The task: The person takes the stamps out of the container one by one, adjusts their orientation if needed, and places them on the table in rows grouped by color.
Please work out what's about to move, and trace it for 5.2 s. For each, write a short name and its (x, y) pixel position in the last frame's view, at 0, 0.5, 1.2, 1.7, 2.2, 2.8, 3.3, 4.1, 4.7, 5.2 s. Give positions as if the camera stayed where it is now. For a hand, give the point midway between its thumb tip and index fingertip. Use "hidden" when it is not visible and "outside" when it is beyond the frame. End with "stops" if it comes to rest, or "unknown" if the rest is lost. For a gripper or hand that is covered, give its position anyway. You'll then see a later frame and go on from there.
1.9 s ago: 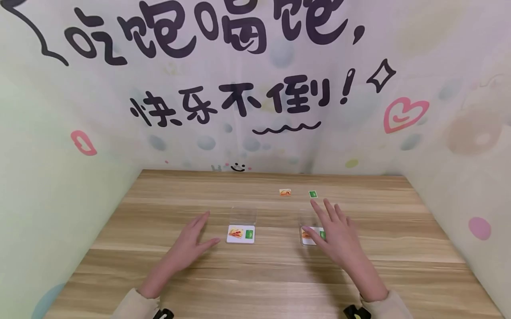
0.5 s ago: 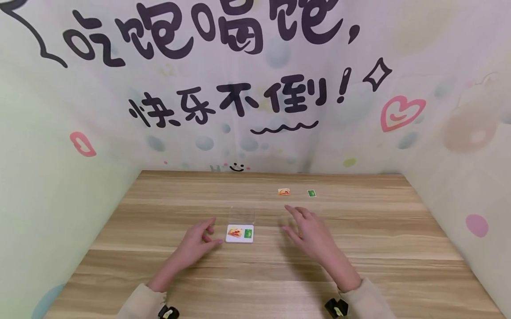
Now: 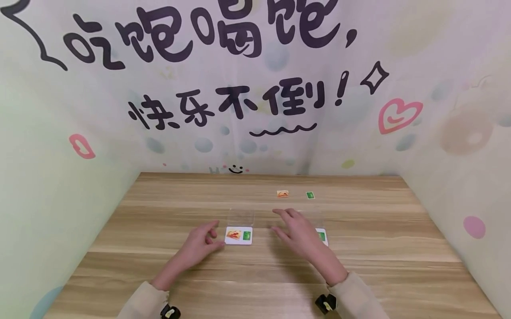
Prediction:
right hand: (272, 219) (264, 219) (255, 223) (250, 225) (246, 228) (241, 231) stops

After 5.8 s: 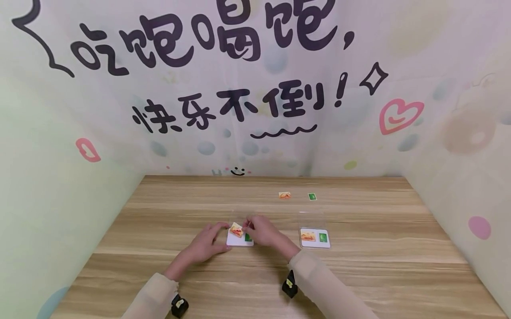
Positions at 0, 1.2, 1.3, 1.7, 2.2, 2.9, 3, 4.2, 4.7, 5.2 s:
orange and red stamp: (237, 230) (240, 228) (241, 226) (245, 221) (247, 218) (252, 213) (253, 212) (263, 204) (267, 202) (269, 199)
right hand: (242, 230) (244, 224) (245, 223) (249, 218) (251, 214) (257, 209) (257, 209) (268, 201) (271, 198) (273, 195)

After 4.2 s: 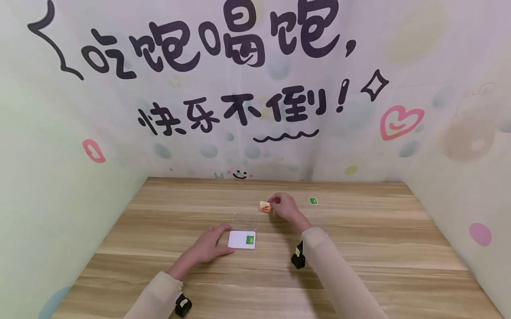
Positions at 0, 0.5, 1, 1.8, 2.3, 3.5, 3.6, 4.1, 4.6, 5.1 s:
orange and red stamp: (265, 206) (269, 205) (271, 202) (273, 199) stops
right hand: (269, 203) (273, 201) (275, 198) (277, 196) stops

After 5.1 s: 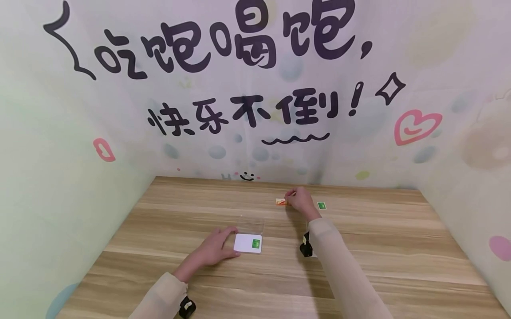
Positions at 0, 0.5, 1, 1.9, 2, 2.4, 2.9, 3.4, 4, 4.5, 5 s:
right hand: (285, 198) (286, 198) (284, 200) (275, 208) (274, 209) (269, 216) (264, 227) (260, 235) (260, 241) stops

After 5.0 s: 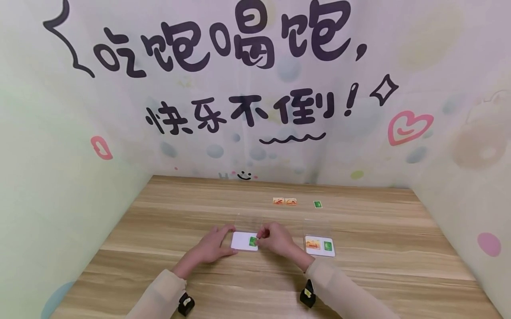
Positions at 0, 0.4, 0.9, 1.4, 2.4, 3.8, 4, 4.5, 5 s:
green stamp: (253, 241) (253, 240) (253, 238) (254, 237) (254, 235) (262, 227) (265, 226) (273, 218) (282, 214)
right hand: (256, 241) (255, 240) (255, 238) (255, 234) (256, 231) (263, 222) (266, 220) (274, 214) (283, 209)

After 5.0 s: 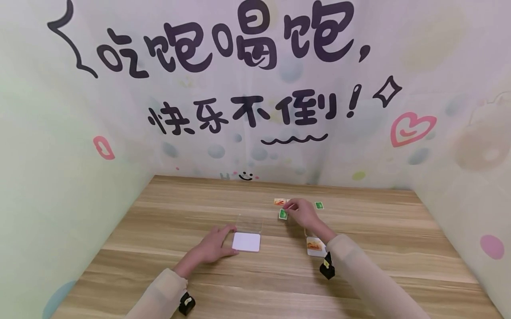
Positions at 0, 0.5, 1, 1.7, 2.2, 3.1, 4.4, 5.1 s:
green stamp: (283, 214) (288, 211) (291, 210) (297, 208) (302, 206) (309, 204) stops
right hand: (284, 210) (290, 207) (292, 206) (298, 203) (304, 201) (310, 200) stops

